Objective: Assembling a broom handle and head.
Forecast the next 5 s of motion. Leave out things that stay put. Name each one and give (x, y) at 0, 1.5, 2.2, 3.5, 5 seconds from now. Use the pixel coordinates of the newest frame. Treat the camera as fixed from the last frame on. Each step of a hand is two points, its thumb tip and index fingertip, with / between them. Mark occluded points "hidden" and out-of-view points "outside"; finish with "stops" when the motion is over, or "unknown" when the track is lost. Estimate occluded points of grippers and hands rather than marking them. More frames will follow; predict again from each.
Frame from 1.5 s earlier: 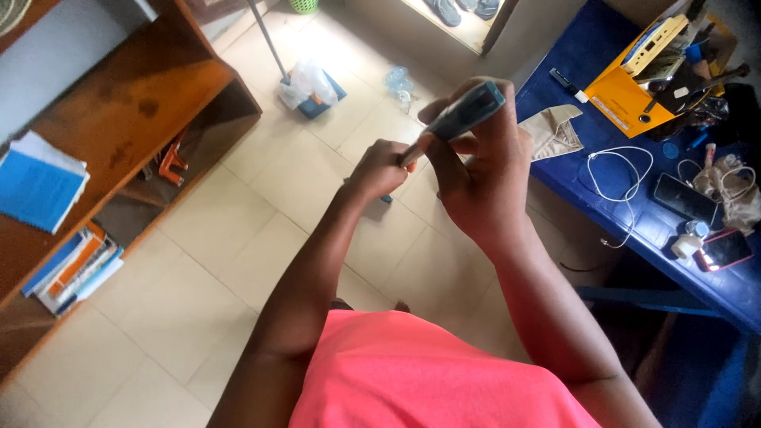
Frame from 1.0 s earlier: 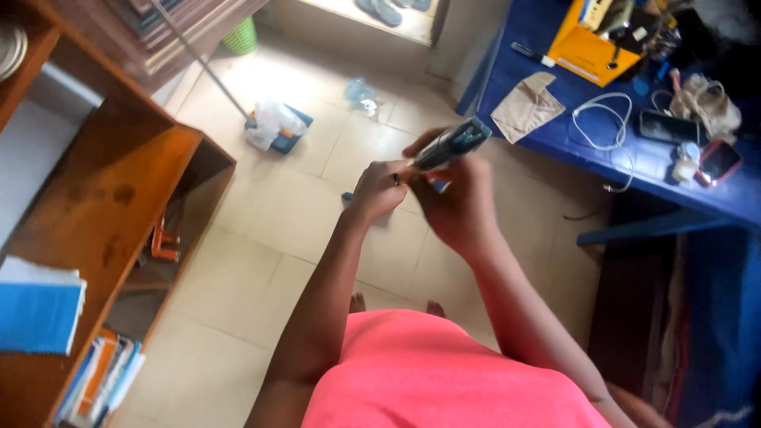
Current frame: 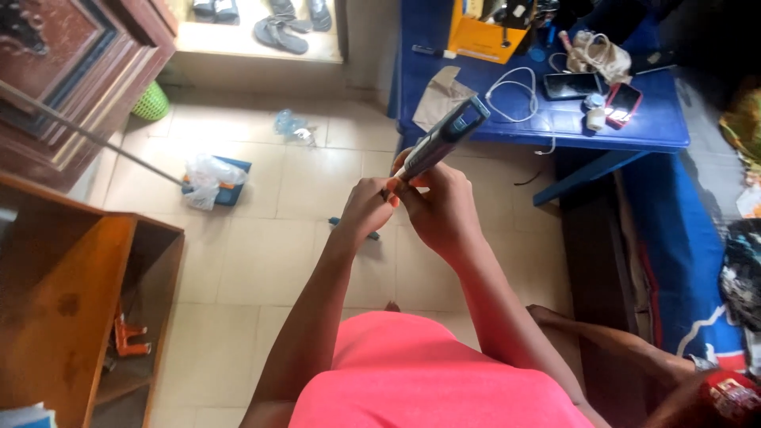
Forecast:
broom with metal handle and teal grip: (402, 178) (507, 175) (488, 182) (488, 182) (496, 177)
left hand: (386, 196)/(390, 204) (475, 190)/(473, 191) (474, 197)/(469, 196) (476, 199)/(468, 198) (479, 188)/(471, 189)
right hand: (393, 183)/(397, 171) (505, 150)/(504, 152) (469, 165)/(485, 163) (471, 167)/(488, 163) (487, 158)/(493, 157)

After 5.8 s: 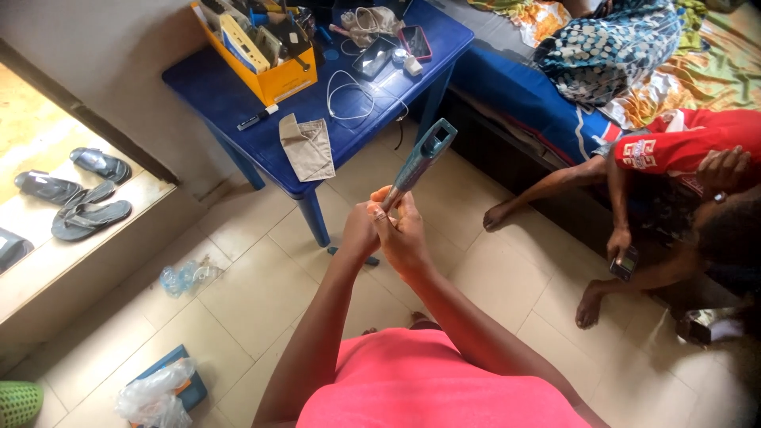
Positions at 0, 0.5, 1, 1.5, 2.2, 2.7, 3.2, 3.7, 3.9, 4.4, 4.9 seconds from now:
broom with metal handle and teal grip: (390, 200) (393, 197) (403, 223) (410, 288) outside outside outside outside outside outside outside
left hand: (392, 213)/(385, 219) (385, 209)/(386, 215) (394, 234)/(396, 233) (399, 291)/(398, 290) (394, 402)/(380, 412) outside outside outside outside outside outside
right hand: (373, 207)/(378, 196) (379, 210)/(387, 183) (422, 198)/(415, 167) (424, 287)/(422, 257) outside outside outside outside outside outside outside

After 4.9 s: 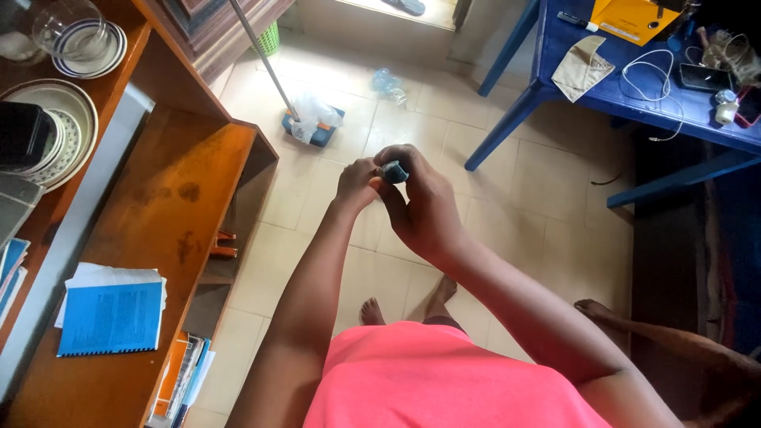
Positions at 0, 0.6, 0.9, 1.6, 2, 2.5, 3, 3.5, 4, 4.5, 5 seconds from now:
broom with metal handle and teal grip: (390, 172) (386, 152) (380, 155) (357, 169) (389, 140) (399, 161) (383, 181) (382, 143) (362, 151) (337, 131) (293, 124)
left hand: (387, 175)/(384, 176) (374, 173)/(378, 173) (366, 180)/(372, 187) (383, 163)/(377, 152) (383, 168)/(384, 169) (383, 191)/(390, 194) (389, 174)/(385, 176) (376, 166)/(377, 170) (352, 190)/(357, 193) (361, 169)/(359, 160) (313, 159)/(314, 163)
right hand: (380, 180)/(385, 159) (385, 148)/(389, 117) (393, 102)/(414, 70) (357, 177)/(356, 152) (378, 144)/(386, 103) (404, 125)/(422, 93) (377, 182)/(378, 162) (376, 139)/(386, 106) (373, 83)/(388, 42) (318, 141)/(309, 104) (245, 57)/(253, 18)

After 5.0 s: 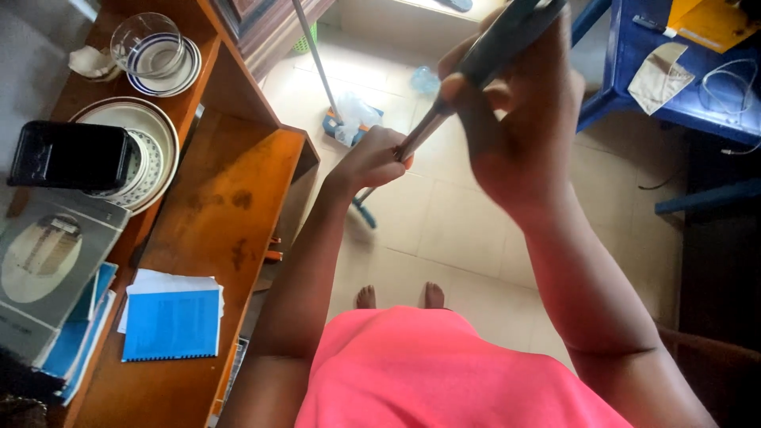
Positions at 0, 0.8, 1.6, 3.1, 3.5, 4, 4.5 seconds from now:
broom with metal handle and teal grip: (416, 137) (356, 145) (383, 151) (484, 82) (505, 75) (558, 41) (590, 31)
left hand: (400, 164)/(401, 169) (369, 161)/(374, 167) (388, 174)/(393, 173) (458, 124)/(462, 125) (485, 103)/(484, 110) (519, 82)/(515, 86) (530, 82)/(540, 87)
right hand: (447, 84)/(479, 46) (336, 121)/(347, 85) (369, 131)/(372, 105) (524, 9)/outside (530, 55)/(539, 20) outside outside

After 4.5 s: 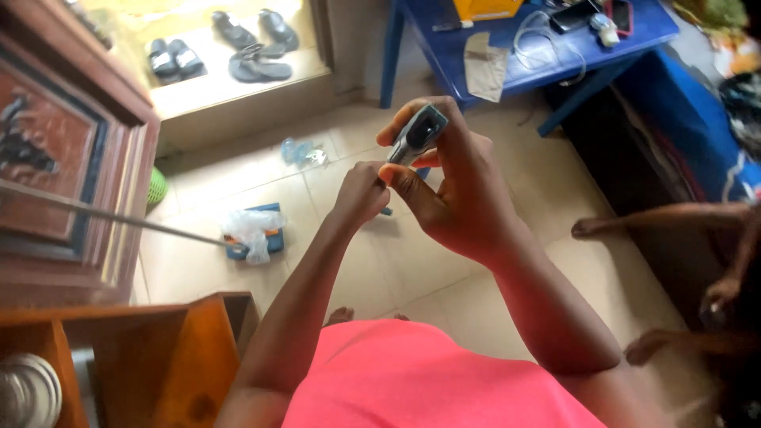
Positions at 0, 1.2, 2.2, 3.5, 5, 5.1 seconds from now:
broom with metal handle and teal grip: (401, 155) (440, 230) (486, 328) (477, 346) (402, 274) (403, 272)
left hand: (381, 182)/(393, 180) (447, 251)/(455, 256) (462, 306)/(471, 314) (456, 340)/(462, 338) (406, 289)/(409, 290) (406, 290)/(410, 292)
right hand: (379, 170)/(398, 126) (397, 222)/(432, 208) (487, 360)/(516, 350) (446, 364)/(486, 360) (343, 251)/(375, 252) (342, 250)/(373, 252)

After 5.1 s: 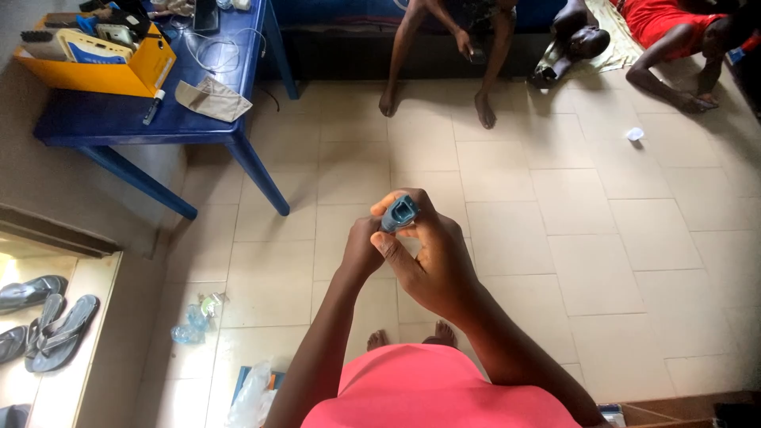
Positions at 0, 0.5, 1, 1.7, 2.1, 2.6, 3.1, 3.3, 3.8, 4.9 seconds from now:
broom with metal handle and teal grip: (395, 215) (416, 220) (467, 218) (532, 209) (556, 193) (575, 179) (597, 175) (600, 170) (595, 167) (503, 197)
left hand: (403, 232)/(404, 231) (415, 231)/(417, 222) (458, 231)/(459, 223) (513, 217)/(516, 212) (531, 209)/(533, 205) (547, 197)/(546, 198) (562, 196)/(569, 190) (564, 192)/(568, 189) (562, 185)/(567, 188) (487, 208)/(487, 201)
right hand: (375, 233)/(384, 209) (401, 237)/(410, 212) (471, 232)/(481, 205) (553, 212)/(565, 187) (581, 191)/(594, 168) (609, 168)/(625, 144) (633, 161)/(645, 138) (641, 154)/(653, 133) (636, 150)/(650, 128) (523, 194)/(527, 174)

